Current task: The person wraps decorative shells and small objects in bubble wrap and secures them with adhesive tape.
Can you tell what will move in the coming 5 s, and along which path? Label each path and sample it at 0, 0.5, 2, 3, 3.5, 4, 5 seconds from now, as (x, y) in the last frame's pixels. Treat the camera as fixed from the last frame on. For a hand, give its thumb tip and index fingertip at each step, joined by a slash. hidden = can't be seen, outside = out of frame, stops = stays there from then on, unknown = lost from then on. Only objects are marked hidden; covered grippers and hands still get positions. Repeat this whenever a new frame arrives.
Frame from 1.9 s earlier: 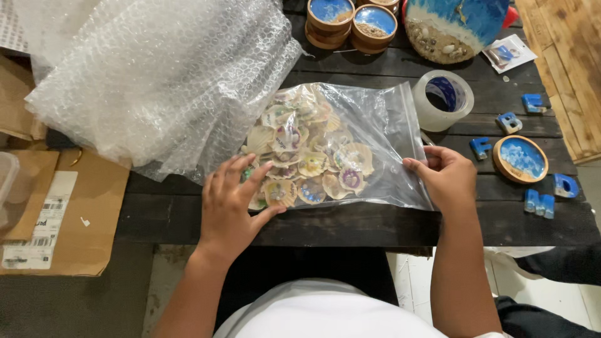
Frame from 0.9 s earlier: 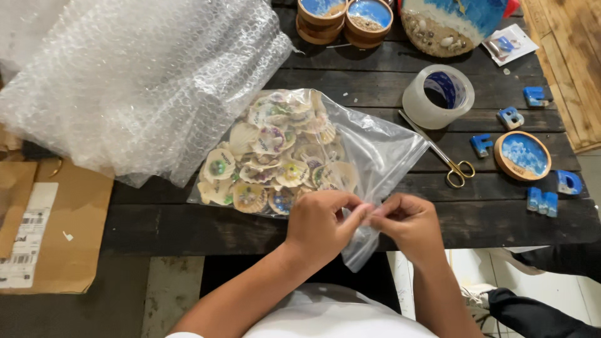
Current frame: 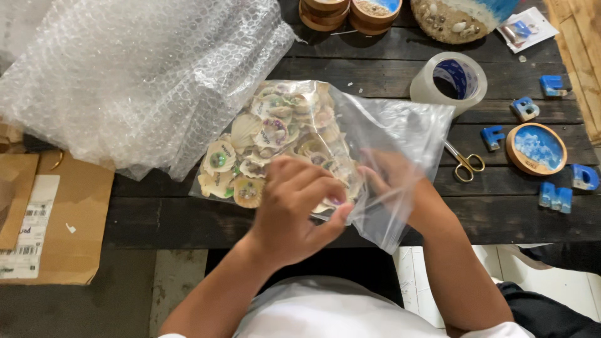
clear zip bag of decorated shells: (319, 155) (317, 157) (341, 149) (383, 118) (379, 118) (373, 117) (373, 117)
large bubble wrap sheet: (146, 83) (146, 83) (146, 83) (146, 83) (122, 72) (126, 113) (147, 142)
scallop shell with purple decoration: hidden (335, 193) (384, 159) (395, 144) (394, 151) (376, 219) hidden
left hand: (348, 205)/(339, 202) (307, 221)/(283, 159) (315, 202)/(299, 126) (323, 142)/(342, 68) (185, 126)/(177, 106) (206, 152)/(186, 138) (289, 210)/(298, 190)
right hand: (371, 178)/(366, 177) (333, 205)/(335, 174) (374, 165)/(391, 156) (375, 148)/(393, 147) (393, 145)/(395, 145) (391, 213)/(393, 205) (318, 165)/(323, 134)

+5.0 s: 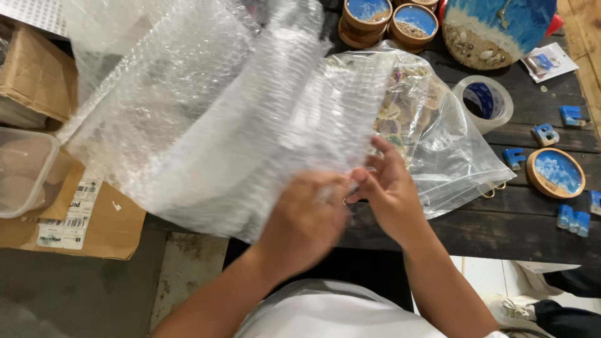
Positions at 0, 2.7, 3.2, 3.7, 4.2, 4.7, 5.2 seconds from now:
large bubble wrap sheet: (230, 127) (291, 134) (249, 137) (210, 140) (193, 156) (252, 168) (250, 177)
left hand: (336, 203)/(351, 183) (71, 54)/(35, 22) unknown
right hand: (360, 165)/(364, 139) (521, 166)/(521, 171) (416, 161)/(447, 132) (286, 193)/(237, 178) (299, 190)/(279, 185) (479, 234)/(472, 207) (466, 218)/(483, 204)

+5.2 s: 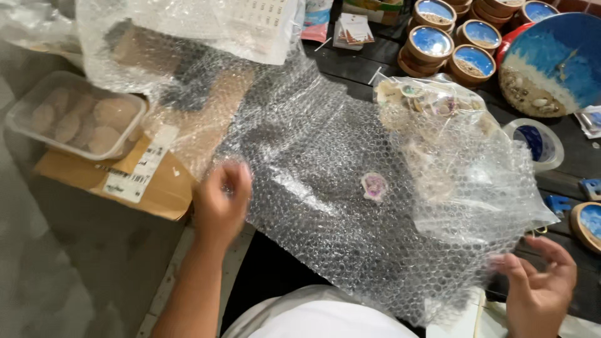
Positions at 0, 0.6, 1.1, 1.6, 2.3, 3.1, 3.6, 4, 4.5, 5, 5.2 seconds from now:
large bubble wrap sheet: (310, 164) (340, 169) (292, 155) (300, 155) (265, 139) (262, 140) (262, 143) (262, 143) (262, 143) (251, 138) (276, 138)
scallop shell with purple decoration: (374, 186) (374, 186) (374, 186) (374, 186) (374, 186) (401, 178) (369, 191) (369, 192) (383, 166) (379, 169) (378, 166)
left hand: (248, 170)/(248, 178) (250, 152)/(260, 173) (216, 121)/(218, 123) (287, 160)/(273, 150) (321, 216)/(293, 148) (328, 228)/(319, 175) (340, 231)/(330, 175) (340, 230)/(330, 175) (329, 235)/(328, 193) (315, 201)/(319, 194) (342, 211)/(347, 203)
right hand: (507, 251)/(526, 240) (469, 240)/(492, 218) (544, 232)/(543, 227) (471, 233)/(467, 221) (405, 180)/(400, 167) (415, 184)/(416, 180) (380, 191)/(379, 188) (379, 191)/(380, 189) (401, 162)/(396, 158) (390, 164)/(388, 157) (411, 176)/(399, 158)

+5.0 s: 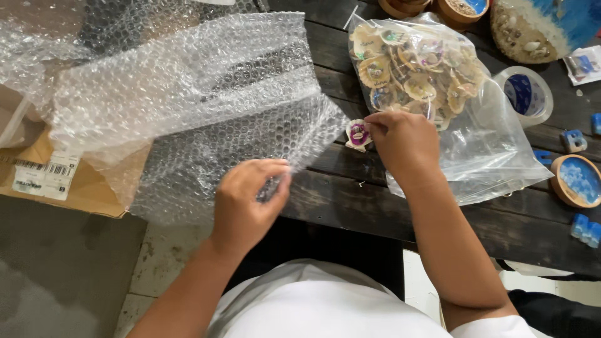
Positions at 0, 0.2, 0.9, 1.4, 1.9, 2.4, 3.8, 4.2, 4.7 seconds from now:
large bubble wrap sheet: (197, 113) (230, 110) (239, 123) (236, 128) (236, 128) (240, 133) (239, 139) stops
gold-handled scissors: hidden hidden (502, 204) (493, 233) (472, 265) (411, 286) (372, 276) (370, 267) (363, 258)
left hand: (289, 182)/(292, 174) (321, 191)/(326, 182) (337, 205)/(338, 188) (328, 228)/(334, 207) (326, 217)/(333, 215) (339, 213)/(345, 218) (345, 226)/(344, 229) (350, 233)/(351, 237) (345, 237)/(347, 239)
right hand: (371, 127)/(368, 120) (396, 144)/(383, 124) (500, 208)/(505, 214) (489, 258)/(499, 264) (484, 293)/(475, 281) (443, 321)/(418, 326) (390, 308)/(384, 317) (394, 298)/(379, 314) (386, 292)/(371, 307)

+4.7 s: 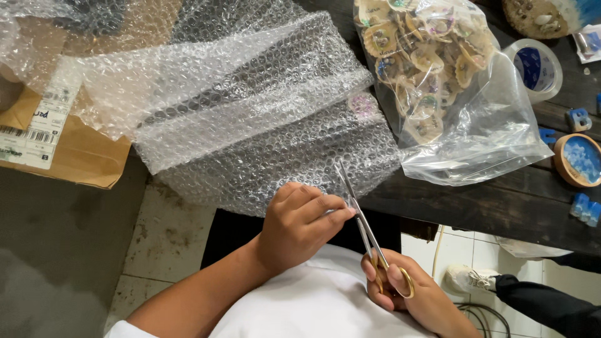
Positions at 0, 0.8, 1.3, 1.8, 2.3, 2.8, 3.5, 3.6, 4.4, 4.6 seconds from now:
large bubble wrap sheet: (238, 106) (238, 108) (239, 109) (237, 108) (237, 106) (238, 105) (235, 100) (235, 100) (218, 100) (219, 98)
gold-handled scissors: (367, 230) (360, 227) (356, 216) (351, 215) (349, 209) (351, 210) (340, 200) (340, 197) (478, 230) (562, 168)
left hand: (348, 210)/(350, 212) (348, 224)/(350, 224) (345, 233)/(351, 232) (341, 229)/(346, 230) (341, 223)/(344, 222) (326, 208)/(326, 208) (307, 203)/(310, 203) (306, 201)/(310, 202) (295, 221)/(307, 177) (303, 206)/(320, 185)
right hand: (389, 265)/(372, 282) (379, 260)/(368, 281) (378, 249)/(360, 270) (357, 242)/(356, 259) (357, 242)/(356, 256) (369, 244)/(357, 266) (346, 226)/(346, 246) (343, 229)/(348, 246) (467, 250)/(453, 243) (538, 198)/(532, 195)

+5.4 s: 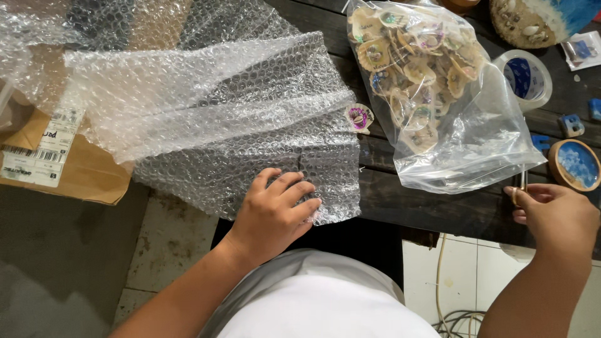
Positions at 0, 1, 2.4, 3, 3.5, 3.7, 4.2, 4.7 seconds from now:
large bubble wrap sheet: (221, 109) (225, 109) (235, 111) stops
scallop shell with purple decoration: (358, 117) (362, 111) (356, 179) (356, 182) (357, 177) (367, 175) (358, 191) (353, 194)
left hand: (310, 209)/(315, 204) (320, 211)/(325, 202) (331, 208)/(333, 206) (344, 203)/(340, 204) (338, 208)/(333, 208) (336, 208)/(330, 210) (335, 210)/(332, 209) (340, 208)/(335, 208)
right hand: (513, 193)/(520, 194) (363, 136)/(364, 128) (369, 201)/(362, 202) (357, 221)/(361, 199) (365, 195)/(363, 184) (377, 175)/(372, 171) (342, 186)/(338, 188) (340, 194)/(336, 186)

